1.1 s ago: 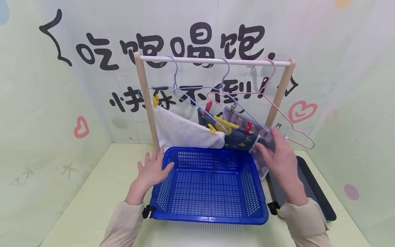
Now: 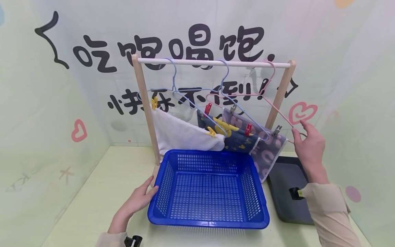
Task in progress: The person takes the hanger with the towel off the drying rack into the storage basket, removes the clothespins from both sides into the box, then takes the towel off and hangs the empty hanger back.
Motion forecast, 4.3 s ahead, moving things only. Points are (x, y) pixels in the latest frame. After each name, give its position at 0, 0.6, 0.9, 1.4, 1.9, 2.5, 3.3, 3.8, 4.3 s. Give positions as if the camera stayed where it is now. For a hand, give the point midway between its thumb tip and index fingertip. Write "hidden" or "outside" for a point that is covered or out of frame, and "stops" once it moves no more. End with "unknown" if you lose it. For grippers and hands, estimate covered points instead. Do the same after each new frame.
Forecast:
pink wire hanger: (260, 111) (260, 111) (260, 111) (262, 111) (276, 105) (313, 114) hidden hidden (327, 122)
gray towel with pink letters: (265, 150) (265, 150) (265, 150) (266, 150) (272, 147) (296, 157) hidden hidden (298, 175)
gray clothespin: (277, 131) (276, 131) (277, 131) (279, 131) (292, 129) (332, 145) hidden hidden (351, 159)
gray clothespin: (233, 109) (233, 110) (233, 110) (234, 110) (245, 107) (272, 114) hidden hidden (269, 129)
right hand: (291, 124) (286, 127) (286, 128) (290, 126) (305, 125) (351, 142) unknown

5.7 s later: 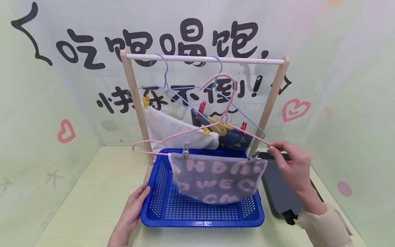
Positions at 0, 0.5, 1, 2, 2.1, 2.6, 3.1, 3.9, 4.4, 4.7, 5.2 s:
pink wire hanger: (217, 136) (208, 150) (204, 163) (205, 176) (205, 177) (202, 182) (204, 182) (203, 179) stops
gray towel with pink letters: (216, 178) (210, 192) (207, 201) (206, 206) (206, 207) (202, 208) (204, 208) stops
gray clothespin: (254, 158) (245, 168) (239, 179) (239, 192) (239, 193) (238, 198) (238, 199) (250, 182) (278, 177) (282, 186) (279, 195)
gray clothespin: (186, 151) (180, 166) (177, 180) (179, 196) (179, 198) (176, 205) (177, 203) (177, 200) stops
left hand: (144, 183) (129, 169) (135, 176) (142, 189) (141, 190) (138, 197) (139, 193) (140, 191) stops
right hand: (263, 148) (252, 158) (244, 168) (237, 179) (235, 182) (230, 192) (230, 193) (248, 176) (271, 173) (276, 183) (272, 190)

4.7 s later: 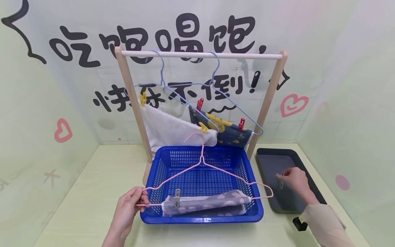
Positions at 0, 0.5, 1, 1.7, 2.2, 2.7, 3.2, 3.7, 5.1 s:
gray towel with pink letters: (205, 204) (205, 204) (205, 204) (205, 204) (205, 204) (202, 206) (196, 207) hidden (203, 205)
gray clothespin: (281, 183) (278, 191) stops
gray clothespin: (177, 198) (177, 197) (178, 197) (177, 197) (177, 197) (178, 196) (178, 196) (178, 196) (205, 174)
right hand: (275, 179) (271, 186) (270, 187) (272, 174) (251, 167) (201, 182) (175, 193) (172, 195) (203, 172)

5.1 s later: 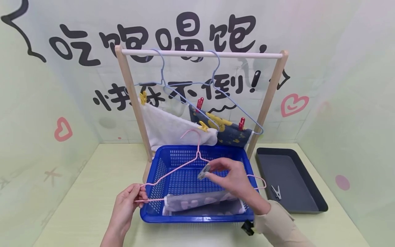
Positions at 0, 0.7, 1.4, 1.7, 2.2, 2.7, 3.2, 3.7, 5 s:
pink wire hanger: (199, 172) (199, 172) (198, 172) (197, 172) (197, 171) (196, 169) (192, 165) (193, 165) (186, 160)
gray towel with pink letters: (202, 204) (205, 203) (204, 203) (204, 203) (204, 202) (205, 201) (205, 197) (204, 196) (203, 191)
gray clothespin: (204, 172) (269, 164) (289, 186) (289, 190) stops
right hand: (202, 171) (264, 162) (282, 181) (282, 184) (281, 187) (280, 177) (251, 178) (233, 181) (228, 172)

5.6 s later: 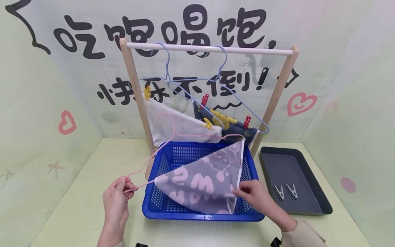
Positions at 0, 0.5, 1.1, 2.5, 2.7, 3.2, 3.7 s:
pink wire hanger: (180, 151) (186, 156) (182, 151) (186, 158) (190, 164) (199, 175) (218, 185)
gray towel with pink letters: (204, 183) (204, 187) (207, 183) (207, 192) stops
left hand: (123, 177) (127, 177) (124, 177) (125, 179) (127, 181) (135, 185) (135, 178)
right hand: (230, 192) (236, 170) (234, 183) (251, 155) (244, 157) (245, 178) (269, 194)

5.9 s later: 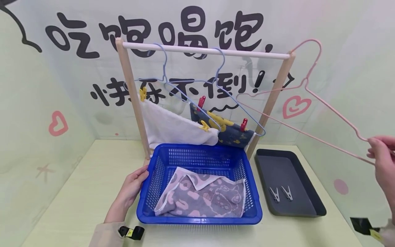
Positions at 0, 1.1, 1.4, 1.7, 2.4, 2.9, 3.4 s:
blue wire hanger: (218, 97) (218, 97) (218, 97) (218, 97) (217, 96) (218, 95) (226, 88)
red clothespin: (201, 102) (201, 102) (201, 102) (201, 102) (201, 102) (202, 102) (209, 97)
red clothespin: (244, 124) (244, 124) (244, 124) (244, 124) (244, 124) (245, 124) (256, 119)

